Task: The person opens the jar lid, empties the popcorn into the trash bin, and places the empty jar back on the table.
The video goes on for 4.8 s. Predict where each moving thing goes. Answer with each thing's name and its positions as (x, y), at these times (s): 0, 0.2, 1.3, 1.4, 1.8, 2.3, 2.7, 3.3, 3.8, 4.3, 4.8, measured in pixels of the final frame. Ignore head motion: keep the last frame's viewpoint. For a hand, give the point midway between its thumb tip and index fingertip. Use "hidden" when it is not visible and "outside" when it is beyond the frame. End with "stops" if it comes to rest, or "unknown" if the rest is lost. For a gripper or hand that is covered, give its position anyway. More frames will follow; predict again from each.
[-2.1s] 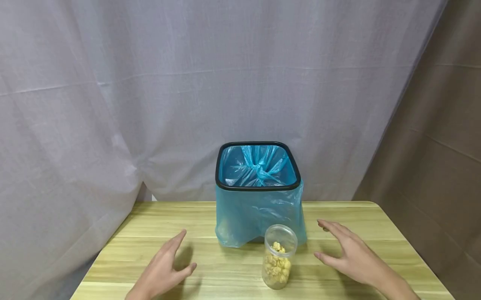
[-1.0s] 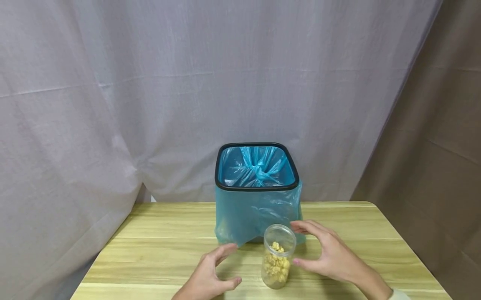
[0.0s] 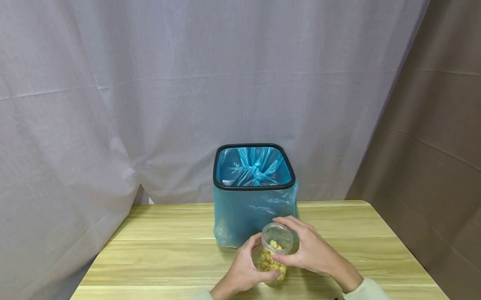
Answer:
clear plastic jar: (275, 258) (274, 259) (254, 254) (252, 255) (247, 257) (245, 257) (244, 257) (244, 263) (244, 269) stops
clear round jar lid: (277, 238) (278, 238) (273, 242) (272, 242) (270, 246) (270, 247) (269, 249) (267, 254) (264, 257) (261, 255) (265, 257)
yellow popcorn: (273, 262) (272, 262) (250, 257) (248, 258) (244, 261) (242, 261) (240, 260) (241, 268) (240, 274) stops
left hand: (281, 249) (284, 250) (269, 257) (265, 257) (257, 255) (256, 254) (255, 254) (255, 266) (254, 274) stops
right hand: (280, 237) (279, 237) (277, 241) (277, 241) (274, 246) (273, 248) (272, 250) (270, 258) stops

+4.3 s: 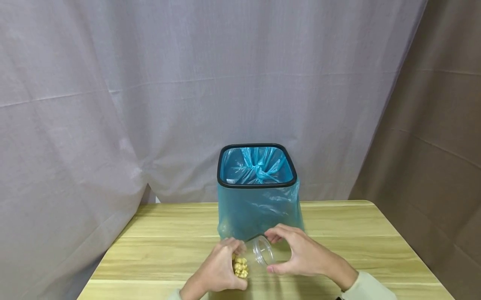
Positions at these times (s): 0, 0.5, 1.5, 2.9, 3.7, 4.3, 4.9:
clear round jar lid: (264, 251) (267, 253) (268, 254) (269, 253) (270, 254) (271, 255) (283, 250)
right hand: (273, 250) (273, 253) (272, 255) (275, 252) (276, 252) (276, 254) (288, 251)

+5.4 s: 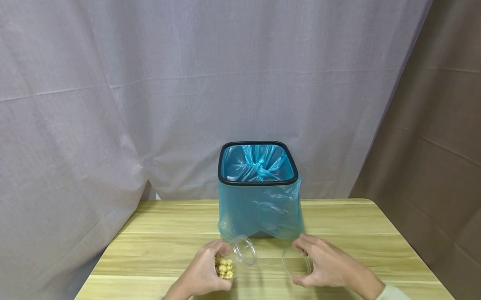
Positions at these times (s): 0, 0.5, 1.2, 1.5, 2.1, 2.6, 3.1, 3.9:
clear plastic jar: (228, 262) (220, 265) (207, 262) (196, 255) (181, 214) (183, 184) (193, 164) (202, 152)
clear round jar lid: (297, 262) (297, 287) stops
yellow popcorn: (225, 268) (215, 271) (202, 268) (191, 262) (176, 221) (174, 190) (190, 169) (210, 158)
left hand: (240, 266) (230, 268) (218, 265) (207, 258) (191, 219) (188, 188) (202, 165) (216, 151)
right hand: (298, 263) (299, 286) (304, 274) (312, 243) (317, 191) (306, 169) unknown

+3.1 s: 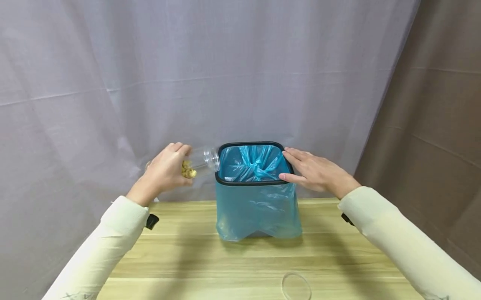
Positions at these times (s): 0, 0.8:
clear plastic jar: (191, 165) (199, 154)
yellow popcorn: (188, 170) (208, 159)
left hand: (199, 166) (214, 152)

